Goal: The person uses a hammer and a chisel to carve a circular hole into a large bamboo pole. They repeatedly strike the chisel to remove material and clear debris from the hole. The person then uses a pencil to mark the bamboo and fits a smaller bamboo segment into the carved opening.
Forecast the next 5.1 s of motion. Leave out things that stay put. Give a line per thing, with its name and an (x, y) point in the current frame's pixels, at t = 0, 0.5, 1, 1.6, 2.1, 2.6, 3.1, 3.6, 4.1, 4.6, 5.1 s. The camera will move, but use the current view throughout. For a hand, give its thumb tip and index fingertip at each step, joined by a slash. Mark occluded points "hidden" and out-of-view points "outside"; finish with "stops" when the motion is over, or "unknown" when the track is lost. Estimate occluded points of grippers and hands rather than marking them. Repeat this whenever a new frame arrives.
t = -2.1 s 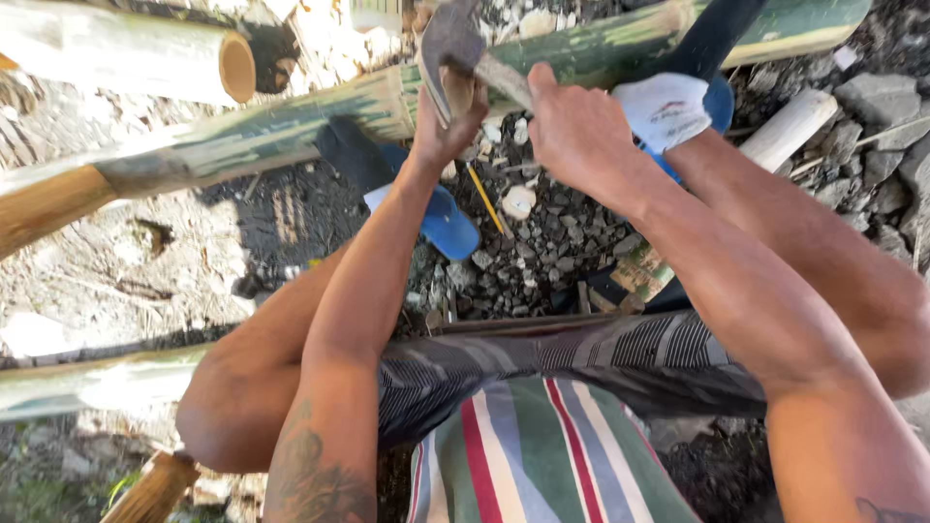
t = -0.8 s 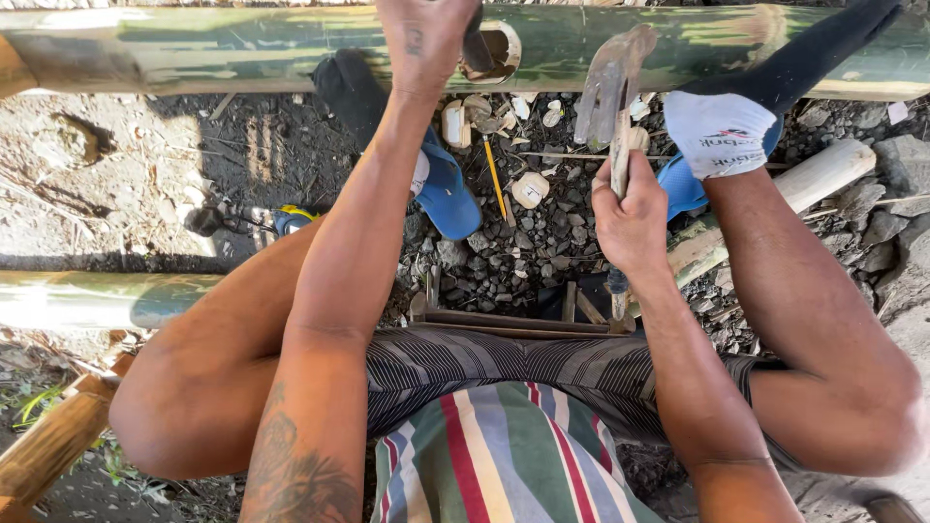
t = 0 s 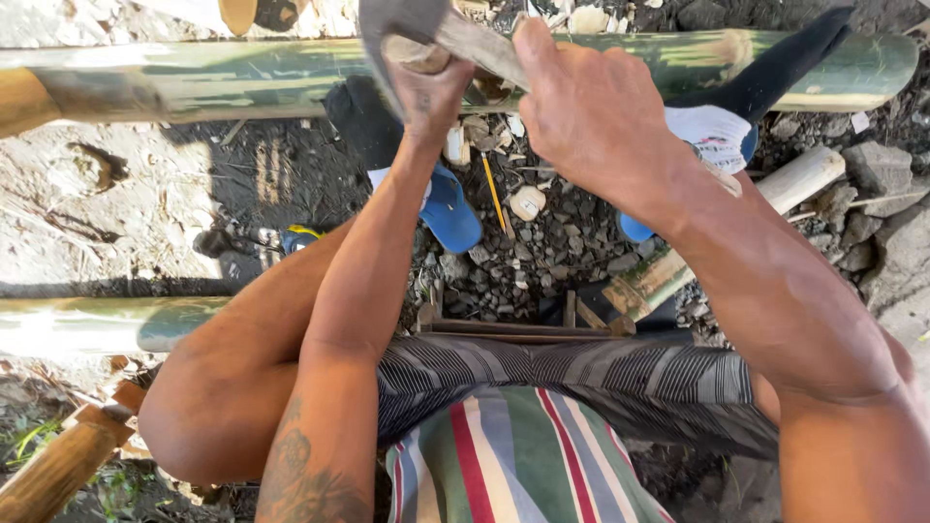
claw hammer with wooden handle: (487, 51) (496, 36) (562, 62) (606, 109) (557, 119) (668, 132) (670, 117) (588, 72) (641, 57) (621, 40) (576, 66)
chisel with wooden handle: (433, 61) (442, 45) (484, 66) (483, 55) (483, 45) (517, 22) (540, 19) (526, 15) (513, 11) (504, 27) (496, 42)
left hand: (471, 39)/(464, 31) (480, 53)/(473, 42) (522, 85)/(509, 52) (514, 90)/(507, 59) (526, 85)/(520, 39) (548, 9)/outside (575, 27)/outside (569, 64)/(563, 19) (568, 39)/(563, 7) (540, 37)/(537, 17) (552, 47)/(548, 17)
right hand: (529, 86)/(534, 27) (538, 84)/(554, 46) (599, 119)/(618, 97) (606, 165)/(628, 139) (567, 172)/(576, 154) (638, 160)/(642, 160) (644, 140)/(648, 146) (610, 114)/(634, 94) (646, 104)/(665, 89) (627, 100)/(649, 88) (602, 115)/(625, 93)

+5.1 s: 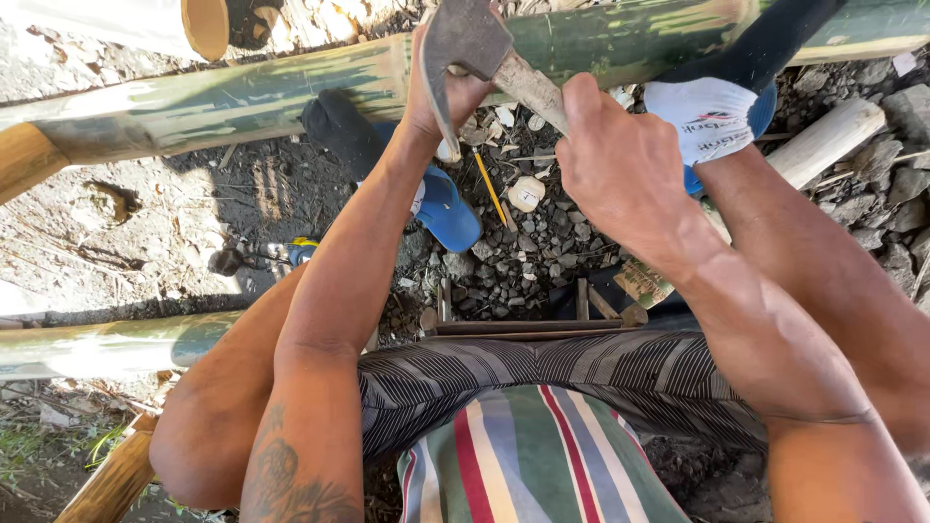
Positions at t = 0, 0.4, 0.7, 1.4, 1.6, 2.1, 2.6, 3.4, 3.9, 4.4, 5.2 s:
claw hammer with wooden handle: (530, 87) (520, 79) (514, 112) (533, 113) (578, 151) (580, 167) (577, 189) (591, 62) (491, 37) (485, 90) (573, 84)
chisel with wooden handle: (457, 63) (454, 74) (434, 64) (389, 41) (410, 69) (461, 134) (448, 99) (424, 26) (422, 62) (422, 46) (423, 19)
left hand: (515, 59)/(506, 28) (504, 75)/(499, 45) (506, 84)/(490, 36) (437, 59)/(449, 38) (473, 107)/(494, 91) (482, 118)/(488, 105) (423, 113)/(453, 78) (464, 21)/outside (471, 60)/(449, 15) (400, 48)/(438, 24) (474, 21)/outside
right hand: (567, 133)/(586, 110) (567, 121)/(583, 99) (555, 147)/(569, 126) (564, 174)/(578, 150) (578, 187)/(596, 164) (579, 197)/(596, 168) (571, 209)/(588, 189) (573, 99)/(591, 75) (532, 86)/(545, 44) (532, 136)/(549, 96) (570, 123)/(584, 110)

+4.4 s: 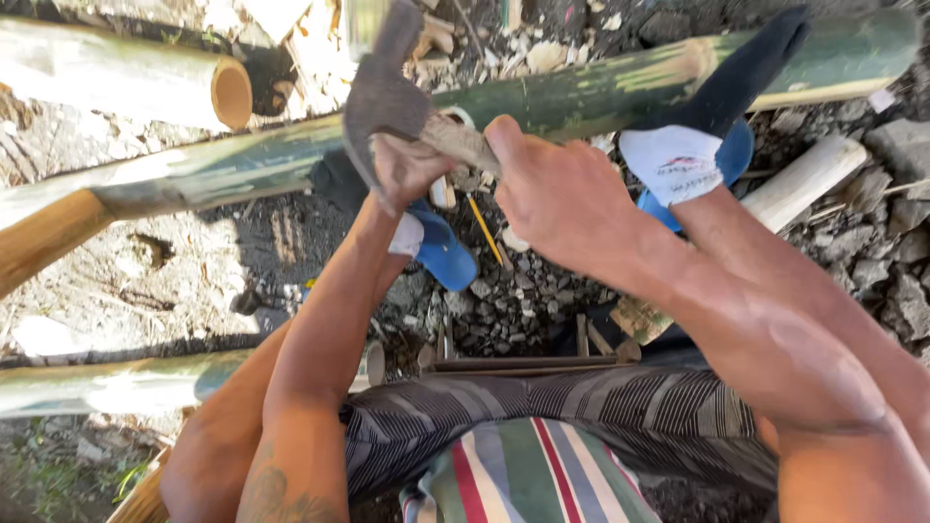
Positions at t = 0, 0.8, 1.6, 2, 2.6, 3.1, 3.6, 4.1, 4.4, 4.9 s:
claw hammer with wooden handle: (459, 142) (552, 130) (439, 119) (454, 146) (507, 153) (589, 202) (599, 182) (572, 131) (509, 144) (511, 179)
chisel with wooden handle: (414, 103) (414, 80) (397, 135) (425, 154) (408, 139) (393, 127) (416, 119) (417, 123) (422, 138) hidden
left hand: (394, 105)/(430, 82) (459, 80)/(424, 44) (442, 110)/(425, 98) (468, 137)/(449, 118) (472, 136)/(455, 111) (403, 113)/(387, 87) (452, 112)/(433, 90) (456, 119)/(443, 102) (482, 145)/(463, 101) (496, 148)/(478, 107)
right hand: (504, 180)/(516, 146) (551, 164)/(563, 153) (485, 153)/(493, 118) (495, 166)/(503, 140) (528, 195)/(539, 170) (575, 224)/(586, 220) (575, 207)/(589, 208) (539, 154)/(561, 134) (523, 175)/(526, 133) (518, 212)/(530, 173)

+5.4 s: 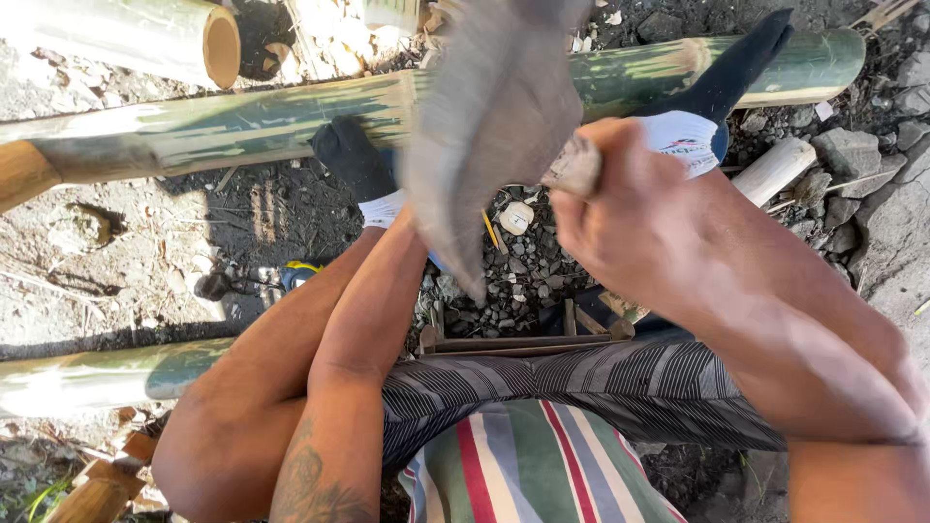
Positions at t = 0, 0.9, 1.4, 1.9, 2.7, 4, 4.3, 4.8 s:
claw hammer with wooden handle: (570, 164) (577, 139) (547, 172) (531, 213) (534, 267) (541, 308) (548, 339) (525, 222)
chisel with wooden handle: hidden (446, 86) (411, 86) (481, 165) (486, 163) (497, 166) (501, 162) (493, 138)
left hand: (515, 130)/(497, 101) (470, 94)/(471, 74) (456, 92)/(445, 76) (505, 178)/(505, 135) (476, 203)/(503, 196) (500, 194)/(519, 168) (498, 196)/(522, 164) (487, 166)/(518, 150)
right hand: (569, 175)/(587, 152) (575, 172)/(589, 153) (550, 197)/(564, 186) (533, 229)/(548, 221) (539, 279)/(547, 258) (529, 291)/(547, 282) (530, 297)/(549, 279) (529, 238)/(553, 231)

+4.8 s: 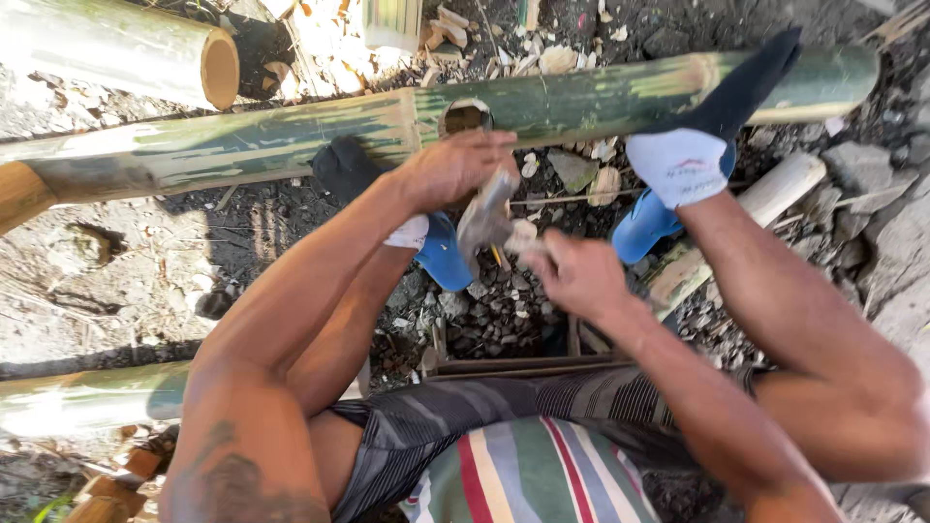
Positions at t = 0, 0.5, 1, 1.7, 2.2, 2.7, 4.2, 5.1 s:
claw hammer with wooden handle: (523, 243) (534, 302) (531, 318) (511, 333) (511, 214) (522, 242) (575, 279) (507, 242)
chisel with wooden handle: (490, 157) (472, 208) (483, 185) (479, 171) (476, 165) (474, 159) (471, 177) (464, 185)
left hand: (484, 185)/(515, 169) (470, 240)/(498, 236) (482, 216)/(501, 210) (494, 202)/(499, 172) (478, 204)/(497, 157) (455, 176)/(490, 159) (506, 212)/(500, 179) (492, 211)/(481, 187)
right hand: (528, 259)/(552, 252) (526, 318)/(550, 303) (521, 331)/(548, 309) (512, 321)/(541, 301) (501, 242)/(533, 235) (523, 262)/(546, 257) (567, 305)/(579, 300) (517, 286)/(530, 267)

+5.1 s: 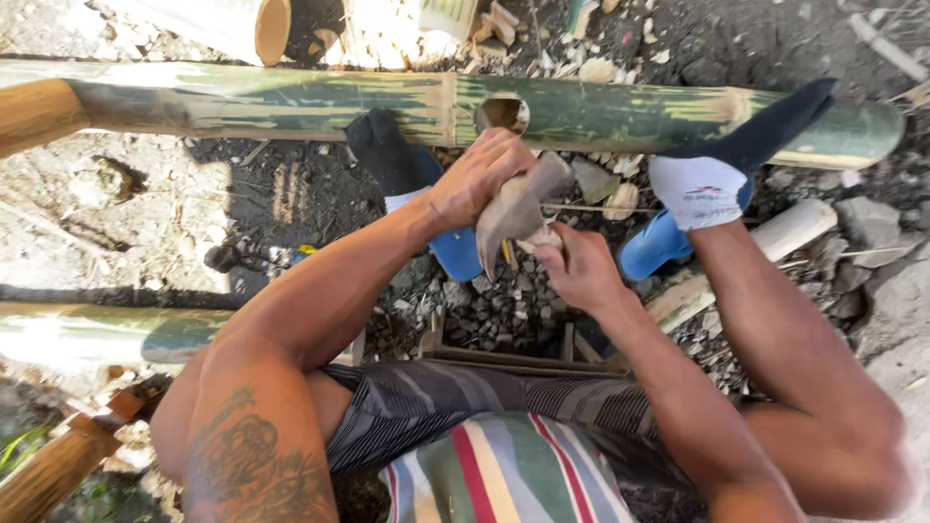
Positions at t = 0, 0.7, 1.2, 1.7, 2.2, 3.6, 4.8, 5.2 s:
claw hammer with wooden handle: (541, 237) (552, 259) (547, 286) (577, 338) (539, 244) (543, 281) (479, 351) (502, 373)
chisel with wooden handle: (509, 174) (535, 170) (511, 179) (507, 180) (502, 176) (497, 178) (475, 159) (491, 155)
left hand: (531, 205)/(527, 178) (548, 207)/(569, 186) (516, 208)/(551, 197) (521, 219)/(529, 183) (519, 208)/(522, 176) (501, 218)/(533, 216) (479, 206)/(494, 170) (498, 185)/(512, 148)
right hand: (545, 282)/(558, 265) (541, 270)/(554, 271) (537, 300)/(556, 283) (544, 301)/(564, 291) (542, 269)/(554, 261) (533, 290)/(555, 282) (498, 328)/(526, 310) (509, 338)/(540, 311)

